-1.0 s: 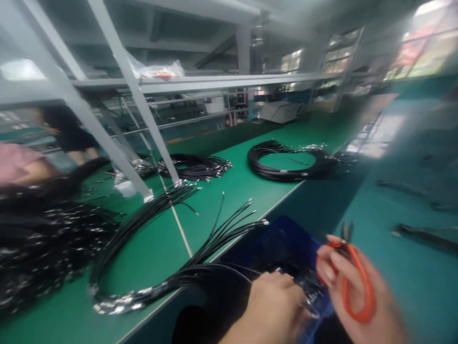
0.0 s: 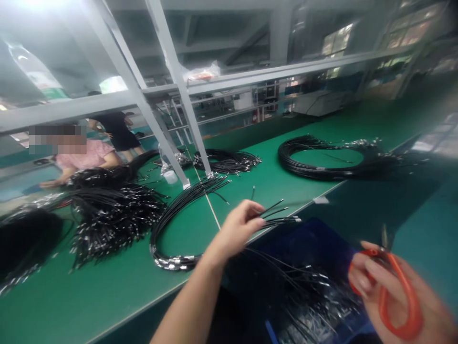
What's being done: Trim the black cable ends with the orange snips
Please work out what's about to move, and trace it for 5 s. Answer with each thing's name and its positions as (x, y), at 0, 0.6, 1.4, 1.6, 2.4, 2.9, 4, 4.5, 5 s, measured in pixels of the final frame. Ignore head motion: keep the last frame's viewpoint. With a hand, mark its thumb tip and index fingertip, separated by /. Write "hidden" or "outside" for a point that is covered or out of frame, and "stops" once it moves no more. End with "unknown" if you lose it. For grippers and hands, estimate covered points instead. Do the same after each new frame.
orange snips: (380, 275) (374, 287) (347, 275) (343, 273) (337, 276) (335, 272) (318, 273) (315, 290) (318, 290)
black cable: (263, 212) (330, 270) (317, 271) (315, 272) (310, 265) (298, 255) (303, 258) (290, 246) (299, 252)
left hand: (264, 224)/(266, 215) (337, 280)/(329, 279) (330, 287)/(308, 281) (328, 284)/(306, 277) (313, 262)/(308, 266) (295, 260)/(303, 259) (311, 268)/(306, 273) (296, 251)/(296, 253) (301, 258)/(303, 261)

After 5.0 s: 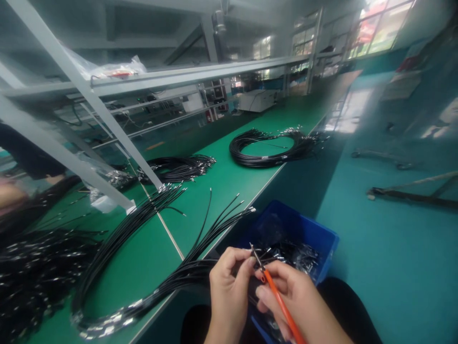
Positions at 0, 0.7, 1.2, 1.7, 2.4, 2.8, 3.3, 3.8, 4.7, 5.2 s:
orange snips: (271, 285) (273, 282) (296, 265) (293, 266) (291, 270) (280, 263) (285, 279) (279, 281) (299, 263) (298, 265)
black cable: (251, 251) (253, 252) (267, 258) (269, 260) (254, 252) (265, 254) (250, 252) (251, 256) (242, 265) hidden
black cable: (209, 206) (209, 206) (209, 206) (209, 206) (209, 206) (209, 206) (209, 206) (209, 206) (209, 206) (192, 232)
left hand: (253, 257)/(255, 260) (255, 257)/(257, 260) (263, 260)/(265, 267) (267, 263)/(270, 274) (257, 258)/(249, 263) (263, 260)/(266, 273) (250, 258)/(247, 262) (253, 260)/(247, 265) (234, 247)/(240, 248) (195, 229)/(195, 227)
right hand: (250, 288)/(255, 281) (256, 285)/(260, 284) (277, 261)/(283, 246) (270, 259)/(279, 243) (275, 276)/(272, 262) (271, 255)/(272, 241) (273, 293)/(264, 274) (273, 286)/(264, 287) (286, 265)/(279, 257) (293, 270)/(283, 255)

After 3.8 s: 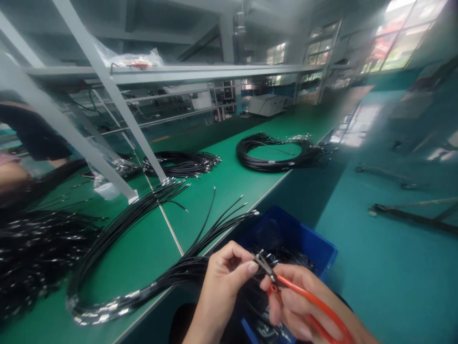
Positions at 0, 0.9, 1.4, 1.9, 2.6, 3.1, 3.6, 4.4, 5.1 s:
orange snips: (285, 287) (305, 270) (305, 272) (322, 264) (308, 267) (290, 274) (287, 274) (283, 267) (286, 264)
black cable: (257, 258) (243, 266) hidden hidden hidden hidden hidden hidden hidden
black cable: (211, 205) (211, 205) (194, 228) (293, 258) (279, 271) (269, 267) (264, 270) (256, 259) (259, 262)
left hand: (258, 263)/(252, 267) (236, 247)/(242, 249) (197, 226)/(198, 223) (282, 267)/(289, 262) (282, 278)/(288, 285) (277, 273)/(271, 272) (263, 267)/(264, 274) (249, 262)/(255, 256) (263, 270)/(261, 275)
right hand: (279, 291)/(268, 291) (292, 271)/(283, 262) (301, 277)/(288, 261) (305, 260)/(305, 246) (287, 258)/(292, 243) (271, 266)/(277, 253) (272, 265)/(274, 254) (271, 255)/(273, 247) (268, 252)/(272, 242)

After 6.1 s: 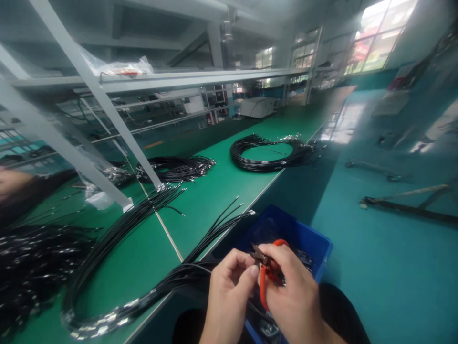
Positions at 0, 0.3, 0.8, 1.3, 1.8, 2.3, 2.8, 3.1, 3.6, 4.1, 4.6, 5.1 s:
orange snips: (266, 268) (277, 289) (270, 282) (272, 281) (274, 278) (275, 286) (279, 258) (280, 258) (280, 262) (280, 264) (279, 263) (271, 268)
black cable: (255, 258) (245, 247) (252, 249) (253, 248) (254, 248) (256, 248) (260, 257) (258, 258) (259, 259) (260, 259) (258, 260) (253, 254)
left hand: (257, 264)/(253, 273) (247, 254)/(245, 257) (254, 256)/(253, 257) (253, 254)/(255, 256) (255, 253)/(259, 255) (255, 253)/(260, 256) (261, 261)/(265, 270) (260, 261)/(261, 272) (259, 262)/(261, 273) (259, 263)/(261, 276) (257, 265)/(258, 276) (253, 259)/(253, 268)
right hand: (268, 263)/(260, 251) (261, 290)/(260, 270) (253, 286)/(249, 275) (257, 283)/(254, 273) (261, 283)/(260, 281) (262, 290)/(263, 282) (262, 247)/(268, 236) (261, 251)/(267, 238) (259, 252)/(267, 241) (260, 254)/(268, 241) (260, 255)/(267, 242) (261, 262)/(265, 246)

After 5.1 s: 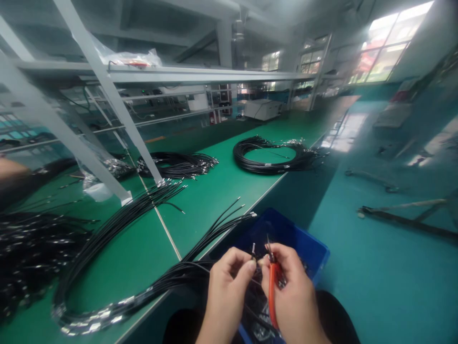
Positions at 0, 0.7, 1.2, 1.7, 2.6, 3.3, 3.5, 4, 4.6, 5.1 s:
orange snips: (273, 272) (280, 286) (277, 283) (281, 289) (277, 288) (282, 296) (286, 293) (284, 288) (292, 273) (300, 268)
black cable: (255, 257) (250, 257) (250, 256) (250, 259) (248, 262) (247, 260) (251, 261) (254, 264) (258, 263) (277, 267)
left hand: (255, 261)/(255, 271) (248, 259)/(250, 268) (247, 261)/(249, 270) (247, 261)/(250, 271) (245, 263)/(250, 275) (244, 261)/(250, 271) (251, 266)/(252, 273) (255, 268)/(255, 274) (258, 268)/(256, 274) (273, 270)/(278, 280)
right hand: (263, 265)/(268, 249) (283, 296)/(266, 290) (272, 290)/(263, 290) (268, 300)/(267, 297) (282, 296)/(265, 296) (278, 321)/(267, 304) (279, 310)/(267, 299) (282, 305)/(271, 300) (272, 288)/(273, 270) (283, 264)/(284, 246)

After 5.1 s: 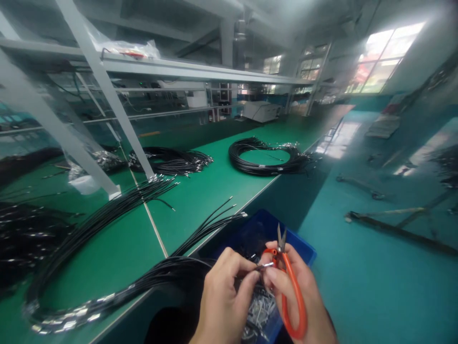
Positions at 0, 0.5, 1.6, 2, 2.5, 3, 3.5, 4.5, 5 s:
orange snips: (283, 269) (282, 269) (298, 269) (313, 257) (281, 253) (278, 255) (275, 247) (270, 260) (259, 262)
black cable: (261, 268) (261, 265) (253, 259) (250, 258) hidden hidden hidden hidden hidden
black cable: hidden hidden hidden (214, 213) (203, 227) (200, 217) (256, 251) (248, 259) (241, 259)
left hand: (257, 271)/(261, 281) (256, 270)/(260, 273) (251, 268)/(255, 276) (209, 247)/(211, 246) (186, 243)/(188, 242) (191, 228)/(194, 223) (250, 252)/(256, 255) (249, 264)/(248, 273) (242, 259)/(243, 267)
right hand: (267, 265)/(270, 247) (263, 263)/(270, 246) (281, 257)/(283, 246) (295, 253)/(298, 239) (266, 242)/(267, 233) (265, 241)/(268, 236) (267, 234)/(269, 232) (255, 248)/(261, 238) (244, 257)/(249, 244)

